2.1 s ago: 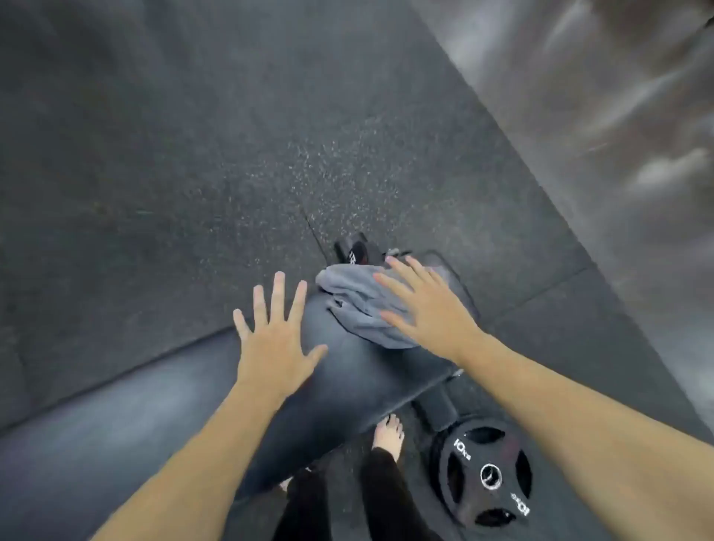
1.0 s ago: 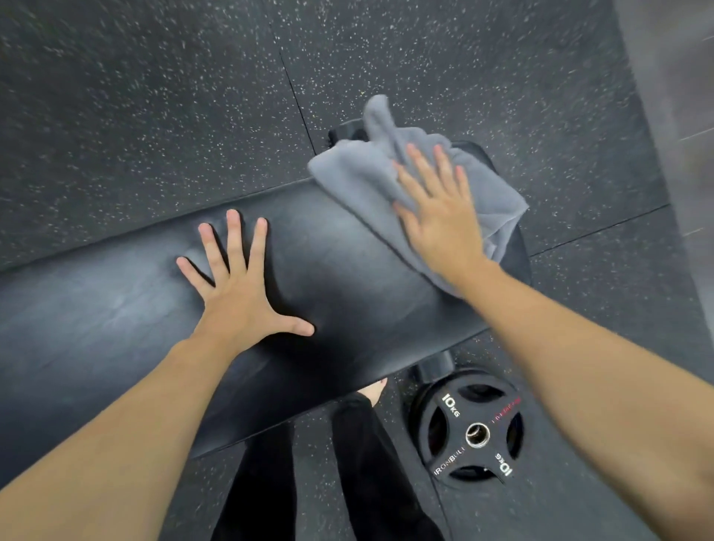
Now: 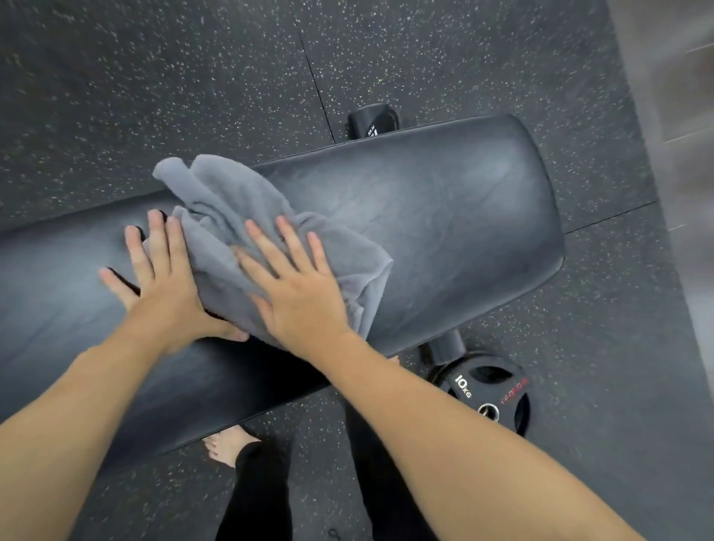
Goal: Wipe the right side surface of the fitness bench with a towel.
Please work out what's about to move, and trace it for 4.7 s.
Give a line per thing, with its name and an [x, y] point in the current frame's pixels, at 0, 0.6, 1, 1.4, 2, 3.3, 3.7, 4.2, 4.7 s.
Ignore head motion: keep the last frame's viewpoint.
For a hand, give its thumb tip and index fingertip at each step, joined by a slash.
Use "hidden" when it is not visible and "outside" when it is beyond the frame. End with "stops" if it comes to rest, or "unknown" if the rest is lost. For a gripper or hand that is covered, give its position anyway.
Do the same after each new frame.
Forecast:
gray towel: [273, 251] [494, 222] [285, 315] [368, 229] [54, 293] [169, 362] [211, 341] outside outside
left hand: [252, 343]/[173, 220] [257, 346]/[212, 220] [224, 307]/[203, 215] [175, 364]/[117, 256] [62, 420]/outside [69, 423]/outside [50, 428]/outside outside outside
right hand: [257, 282]/[246, 245] [480, 248]/[484, 218] [257, 362]/[251, 322] [354, 238]/[359, 196] [20, 324]/[11, 271] [165, 391]/[144, 346] [195, 366]/[217, 319] outside outside

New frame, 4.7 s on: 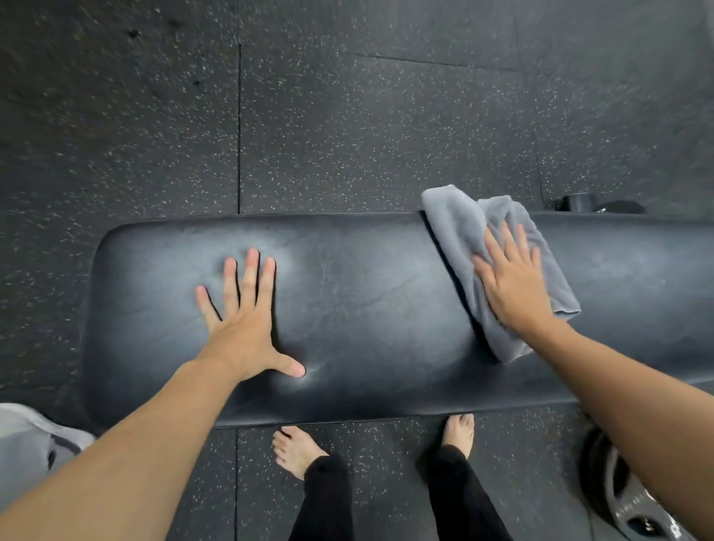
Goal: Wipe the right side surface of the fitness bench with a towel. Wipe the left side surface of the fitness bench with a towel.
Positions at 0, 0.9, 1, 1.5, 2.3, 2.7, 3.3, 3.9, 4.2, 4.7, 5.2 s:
gray towel: [498, 265] [170, 282] [169, 343] [394, 335] [369, 234] [183, 237] [383, 235] [438, 233] [414, 229] [590, 235] [496, 230]
left hand: [308, 376]/[263, 257] [51, 327]/[55, 290] [58, 332]/[64, 298] [220, 309]/[182, 253] [279, 339]/[186, 246] [272, 337]/[202, 272] [298, 329]/[237, 233] [458, 310]/[372, 227] [460, 310]/[373, 234] [466, 315]/[382, 225] [456, 319]/[386, 222]
right hand: [481, 257]/[485, 231] [112, 326]/[102, 283] [109, 405]/[96, 362] [387, 365]/[380, 321] [334, 197]/[352, 214] [118, 215]/[148, 228] [345, 205]/[353, 221] [396, 205]/[407, 218] [385, 212]/[403, 221] [558, 204]/[557, 219] [469, 211]/[475, 218]

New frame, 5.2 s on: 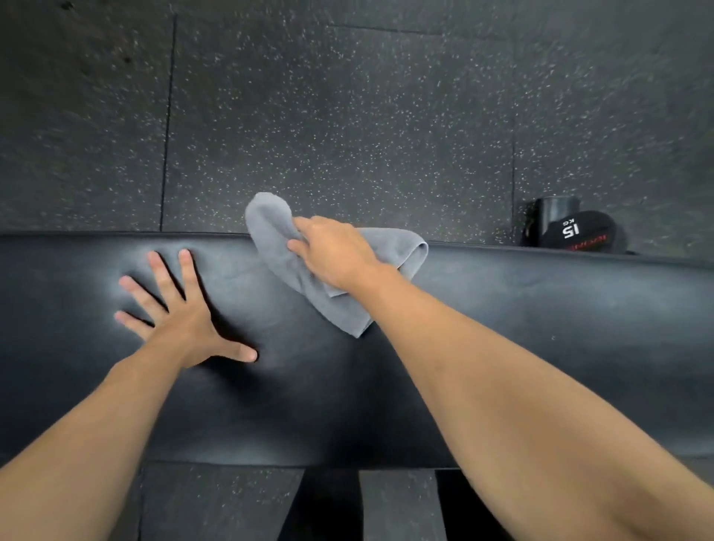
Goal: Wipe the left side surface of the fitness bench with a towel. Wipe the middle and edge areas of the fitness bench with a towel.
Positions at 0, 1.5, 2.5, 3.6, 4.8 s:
gray towel: [331, 262] [658, 286] outside [546, 449] [515, 398]
left hand: [262, 364]/[184, 250] [548, 336]/[471, 236] [681, 396]/[662, 282] [510, 420]/[536, 325] [488, 421]/[491, 338]
right hand: [292, 239]/[306, 246] [634, 251]/[646, 266] outside [575, 446]/[552, 447] [505, 449]/[495, 401]

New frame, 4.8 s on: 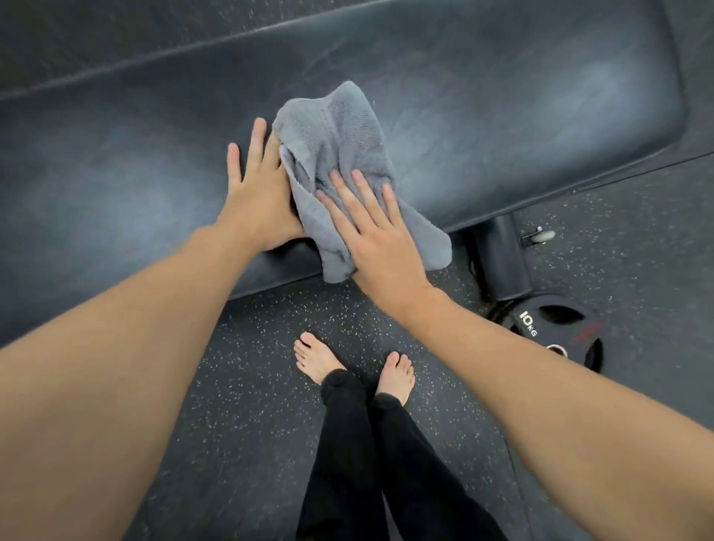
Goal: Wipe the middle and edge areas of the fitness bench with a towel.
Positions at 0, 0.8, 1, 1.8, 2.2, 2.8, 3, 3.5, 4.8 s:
gray towel: [346, 178] [338, 195] [199, 229] [184, 254] [54, 277] outside outside outside outside
left hand: [334, 218]/[300, 121] [274, 266]/[220, 177] [154, 275]/[101, 200] [29, 317]/outside outside outside outside outside outside
right hand: [361, 241]/[325, 188] [349, 283]/[329, 208] [210, 284]/[182, 241] [244, 307]/[156, 258] [120, 338]/[13, 288] outside outside outside outside

